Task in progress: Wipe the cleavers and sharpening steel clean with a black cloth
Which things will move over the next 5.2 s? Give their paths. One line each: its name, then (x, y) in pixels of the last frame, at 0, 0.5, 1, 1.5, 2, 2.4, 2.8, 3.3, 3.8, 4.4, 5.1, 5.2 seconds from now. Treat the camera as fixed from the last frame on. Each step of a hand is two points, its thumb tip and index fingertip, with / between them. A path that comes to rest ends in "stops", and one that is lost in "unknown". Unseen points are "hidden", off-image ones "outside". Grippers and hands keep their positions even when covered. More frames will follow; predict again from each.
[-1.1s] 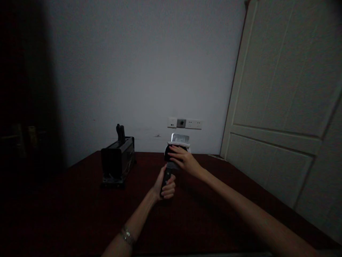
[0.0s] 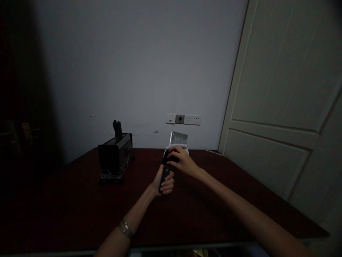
steel cleaver with a hole in the blade: (172, 155) (171, 154) (173, 154) (173, 151) (173, 152) (170, 151) (168, 148) stops
black cloth with a white side: (174, 153) (173, 152) (174, 151) (180, 153) (188, 155) (190, 150) (177, 152) (176, 153) (175, 153) (174, 156) (186, 181) (182, 181)
left hand: (166, 164)/(166, 180) (165, 163)/(164, 179) (167, 163)/(166, 180) (163, 161)/(172, 173) (169, 164)/(173, 171) (174, 167)/(172, 172) (175, 167)/(171, 171) (176, 167)/(172, 171) (175, 167)/(171, 171) (173, 167)/(170, 171) (171, 163)/(169, 166) (171, 162)/(169, 166)
right hand: (169, 163)/(167, 159) (168, 162)/(165, 158) (169, 161)/(167, 158) (182, 144)/(182, 144) (192, 146)/(192, 146) (192, 141)/(192, 140) (174, 156)/(172, 154) (172, 162)/(171, 160) (171, 163)/(171, 160) (169, 161)/(168, 159) (178, 183)/(174, 179) (178, 180)/(175, 176)

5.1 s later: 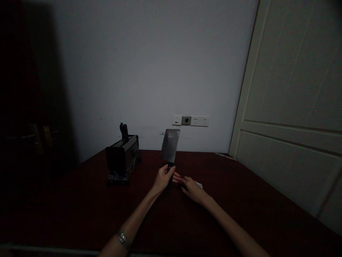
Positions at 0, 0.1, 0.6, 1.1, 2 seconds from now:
steel cleaver with a hole in the blade: (170, 151) (170, 151) (170, 153) (178, 145) (145, 111)
left hand: (176, 167)/(174, 170) (175, 167)/(174, 170) (177, 165)/(177, 169) (174, 160)/(176, 159) (146, 103)/(148, 98)
right hand: (183, 188)/(180, 184) (183, 185)/(180, 181) (172, 184)/(173, 176) (182, 170)/(182, 174) (174, 142)/(171, 150)

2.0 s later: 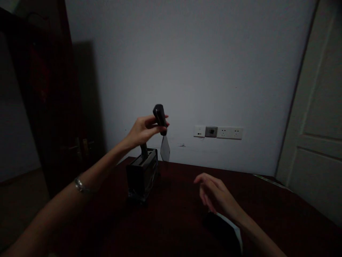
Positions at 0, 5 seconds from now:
steel cleaver with a hole in the blade: (164, 138) (137, 149)
left hand: (166, 129)/(168, 121) (138, 153)/(142, 148)

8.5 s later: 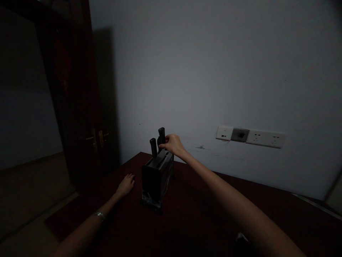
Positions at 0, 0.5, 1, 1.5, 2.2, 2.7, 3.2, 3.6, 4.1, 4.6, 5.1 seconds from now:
steel cleaver with a black handle: (162, 146) (162, 135) (177, 118) (232, 156) (265, 208) (258, 227) (245, 221) (243, 218) (234, 205) (225, 203) (224, 210)
black cloth with a white side: (243, 241) (243, 241) (243, 241) (243, 241) (243, 241) (243, 241) (243, 241) (243, 241) (243, 241) (248, 246) (246, 240)
left hand: (134, 180)/(135, 176) (133, 180)/(135, 176) (133, 180)/(134, 176) (130, 186)/(132, 181) (221, 239)/outside (236, 211)/(260, 255) (240, 211)/(253, 232) (240, 214)/(256, 232) (237, 212)/(239, 227) (226, 214)/(228, 229) (226, 221)/(231, 238)
right hand: (160, 146)/(162, 144) (161, 126)/(166, 124) (182, 104)/(187, 102) (231, 149)/(232, 143) (271, 216)/(260, 201) (268, 250)/(253, 231) (254, 254)/(241, 235) (254, 249)/(239, 231) outside/(273, 236) outside/(273, 248) outside

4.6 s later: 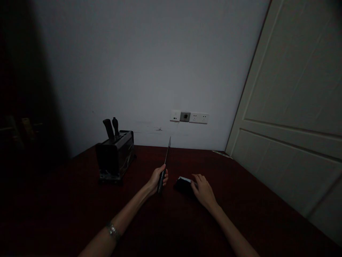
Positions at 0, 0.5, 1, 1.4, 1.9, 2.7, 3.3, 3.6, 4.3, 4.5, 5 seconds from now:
steel cleaver with a black handle: (166, 158) (165, 162) (165, 163) (166, 161) (169, 167) (170, 164) (169, 165) (164, 163) (160, 155) (162, 159) (165, 160)
black cloth with a white side: (184, 186) (184, 186) (187, 186) (191, 165) (174, 146) (169, 163) (173, 149) (164, 156) (160, 155) (165, 140) (171, 135)
left hand: (166, 165)/(167, 173) (165, 168)/(167, 175) (160, 168)/(162, 175) (159, 168)/(159, 175) (162, 172)/(160, 180) (161, 171)/(160, 179) (161, 171)/(159, 182) (157, 169)/(156, 178) (153, 164)/(153, 172) (155, 166)/(153, 174) (157, 168)/(155, 177)
right hand: (193, 182)/(191, 176) (188, 188)/(191, 186) (189, 189)/(189, 183) (192, 164)/(192, 161) (179, 149)/(173, 143) (173, 168)/(165, 159) (175, 153)/(169, 147) (167, 158)/(159, 153) (165, 157)/(156, 152) (168, 145)/(161, 140) (173, 142)/(166, 137)

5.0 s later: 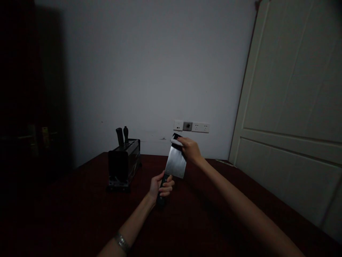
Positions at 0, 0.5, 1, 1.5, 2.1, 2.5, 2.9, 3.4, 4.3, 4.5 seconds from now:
black cloth with a white side: (178, 141) (178, 143) (172, 146) (172, 146) (179, 145) (182, 146) (184, 144) (181, 145) (175, 153) (175, 155)
right hand: (180, 147)/(174, 143) (180, 149)/(173, 146) (175, 149)/(170, 145) (175, 150)/(170, 146) (183, 151)/(176, 147) (185, 151)/(179, 147) (187, 150)/(180, 145) (184, 151)/(177, 146) (178, 158)/(171, 155) (179, 160)/(171, 156)

